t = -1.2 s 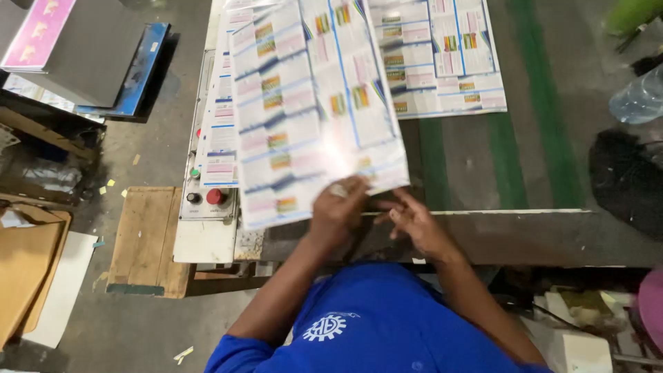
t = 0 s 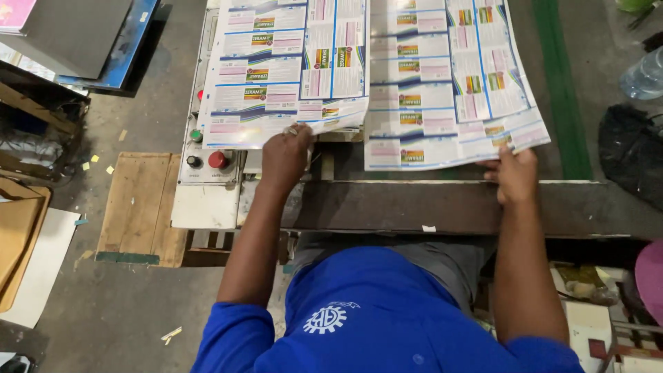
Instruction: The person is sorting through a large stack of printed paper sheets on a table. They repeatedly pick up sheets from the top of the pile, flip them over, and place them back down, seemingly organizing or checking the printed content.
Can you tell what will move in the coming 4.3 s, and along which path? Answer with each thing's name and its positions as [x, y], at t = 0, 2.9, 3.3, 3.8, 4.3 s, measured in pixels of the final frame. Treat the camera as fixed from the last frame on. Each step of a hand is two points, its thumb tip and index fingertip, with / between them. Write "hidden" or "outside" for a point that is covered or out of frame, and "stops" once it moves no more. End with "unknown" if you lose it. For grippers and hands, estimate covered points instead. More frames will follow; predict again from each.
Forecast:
printed label sheet: [290, 52] hidden outside hidden hidden
printed label sheet: hidden [287, 38] [287, 38] [323, 58] [445, 51]
right hand: [505, 147]/[500, 142] [483, 48]/[482, 46] [457, 77]/[467, 66] [381, 148]/[377, 139] [486, 138]/[489, 133]

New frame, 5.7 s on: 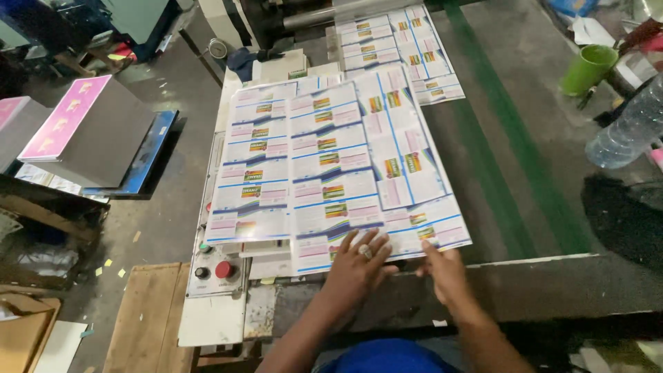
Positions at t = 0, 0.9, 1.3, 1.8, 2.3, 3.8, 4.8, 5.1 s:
printed label sheet: [371, 166] [420, 116] [393, 77] [393, 77] [393, 77] hidden hidden hidden
printed label sheet: [259, 161] [285, 149] [323, 173] [434, 184] [437, 170] [352, 47] stops
printed label sheet: hidden hidden [232, 160] [232, 160] [285, 155] [462, 281] [308, 71] [308, 71]
printed label sheet: hidden hidden hidden hidden hidden [277, 174] [259, 166] [299, 185]
left hand: [385, 263]/[385, 245] [293, 230]/[296, 225] [358, 254]/[362, 239] [330, 239]/[311, 212] [307, 238]/[303, 224] [332, 284]/[324, 263] [292, 221]/[294, 216] [355, 266]/[355, 246]
right hand: [424, 244]/[421, 240] [472, 165]/[469, 163] [405, 243]/[400, 231] [504, 263]/[505, 256] [494, 233]/[493, 231] [538, 296]/[539, 287] [440, 217]/[448, 205] [380, 253]/[369, 247]

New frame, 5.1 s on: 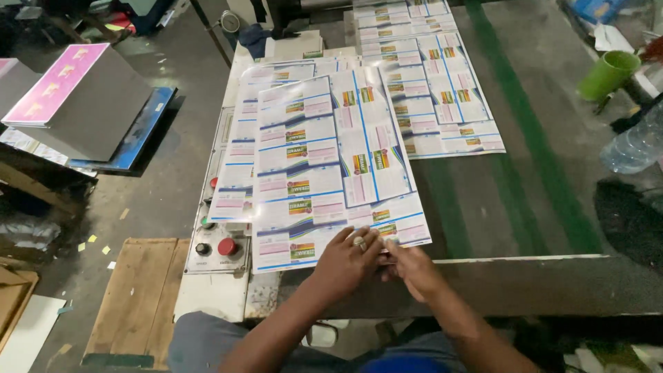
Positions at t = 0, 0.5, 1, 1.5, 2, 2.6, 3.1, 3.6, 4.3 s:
printed label sheet: [334, 166] [444, 175] [448, 161] [439, 118] [394, 29] [394, 29] [394, 29] [394, 29] hidden
printed label sheet: [238, 145] [238, 145] [297, 133] [298, 132] [341, 166] [457, 175] [453, 163] [439, 115] [439, 115]
printed label sheet: hidden hidden hidden [341, 203] [341, 203] [341, 203] [296, 131] [295, 136] [384, 169]
left hand: [374, 256]/[376, 236] [318, 225]/[311, 194] [307, 223]/[308, 210] [299, 205]/[301, 196] [376, 259]/[371, 235] [316, 222]/[314, 202] [314, 220]/[309, 211] [312, 214]/[315, 203] [335, 229]/[330, 208]
right hand: [395, 246]/[383, 240] [519, 257]/[517, 253] [514, 236]/[511, 231] [496, 190]/[501, 187] [404, 239]/[395, 238] [533, 259]/[532, 257] [517, 231]/[516, 229] [482, 206]/[489, 197] [485, 231]/[482, 229]

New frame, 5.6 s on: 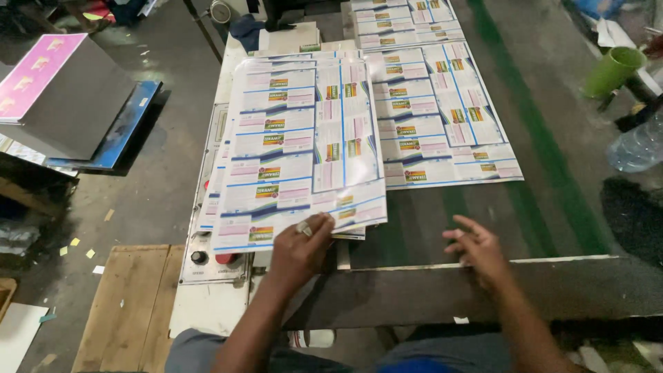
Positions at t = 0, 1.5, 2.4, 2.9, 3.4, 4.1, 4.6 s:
printed label sheet: [302, 150] [454, 161] [417, 39] [417, 39] [417, 39] [417, 39] hidden
printed label sheet: [212, 186] [296, 142] [331, 173] [445, 176] [457, 162] [416, 52] [416, 52]
printed label sheet: hidden hidden [234, 149] [234, 149] [294, 143] [326, 162] [416, 179]
left hand: [325, 230]/[329, 218] [325, 234]/[323, 224] [384, 272]/[380, 251] [327, 246]/[322, 214] [311, 233]/[311, 226] [364, 254]/[368, 239] [343, 248]/[339, 223]
right hand: [458, 232]/[458, 217] [524, 224]/[521, 222] [417, 252]/[407, 246] [544, 258]/[537, 254] [544, 234]/[538, 230] [413, 258]/[407, 247] [508, 241]/[506, 236]

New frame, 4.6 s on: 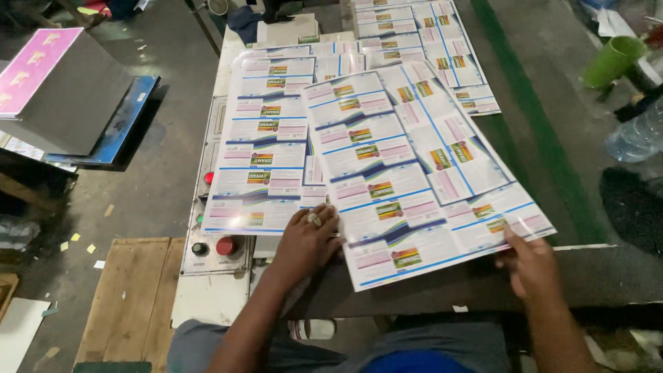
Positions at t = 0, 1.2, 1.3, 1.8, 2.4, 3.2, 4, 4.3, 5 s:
printed label sheet: [414, 171] [437, 108] [437, 108] [437, 108] [437, 108] [437, 108] hidden hidden hidden
printed label sheet: [267, 140] [288, 137] [298, 148] [363, 166] [473, 181] [412, 44] stops
printed label sheet: hidden [344, 218] [344, 218] [344, 218] [300, 131] [288, 140] [422, 170] [478, 178] [445, 125]
printed label sheet: hidden hidden hidden hidden hidden [348, 212] [348, 212] [300, 134] [298, 147]
left hand: [341, 241]/[337, 216] [300, 211]/[303, 196] [323, 222]/[328, 209] [362, 252]/[357, 229] [315, 222]/[317, 211] [297, 210]/[301, 198] [350, 242]/[347, 219] [322, 227]/[326, 208] [319, 222]/[322, 211]
right hand: [506, 233]/[505, 228] [497, 212]/[501, 201] [468, 228]/[468, 215] [452, 239]/[447, 232] [562, 265]/[559, 261] [493, 211]/[498, 199] [510, 234]/[511, 230] [557, 252]/[558, 246] [509, 193]/[508, 191]

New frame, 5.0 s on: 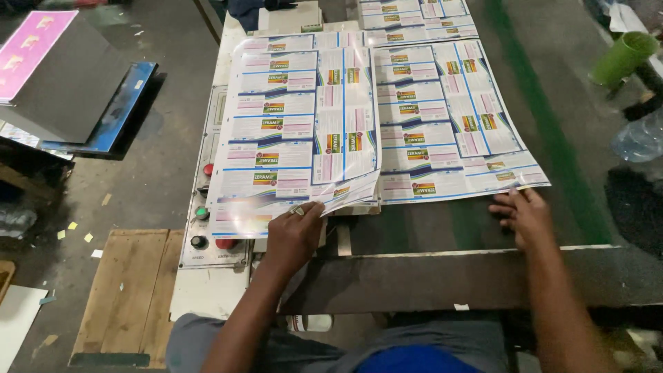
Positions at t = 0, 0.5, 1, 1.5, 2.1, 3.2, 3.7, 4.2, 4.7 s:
printed label sheet: [451, 119] [413, 34] [413, 34] [413, 34] [413, 34] hidden hidden hidden hidden
printed label sheet: [298, 140] [339, 165] [449, 176] [465, 169] [413, 27] [413, 27] [413, 27] [413, 27] hidden
printed label sheet: hidden [232, 129] [232, 129] [293, 120] [304, 139] [473, 175] [462, 144] [443, 99] [443, 99]
printed label sheet: hidden hidden hidden hidden [213, 172] [213, 172] [298, 123] [302, 137] [367, 165]
left hand: [318, 217]/[322, 207] [380, 269]/[382, 244] [330, 224]/[309, 185] [299, 207]/[303, 197] [329, 222]/[329, 208] [311, 209]/[301, 186] [302, 209]/[305, 198] [318, 215]/[320, 201] [355, 235]/[349, 214]
right hand: [511, 189]/[510, 188] [408, 252]/[397, 244] [547, 248]/[546, 242] [542, 244]/[542, 241] [484, 219]/[483, 207] [561, 255]/[560, 248] [523, 217]/[520, 214] [476, 220]/[476, 208] [452, 228]/[450, 224]

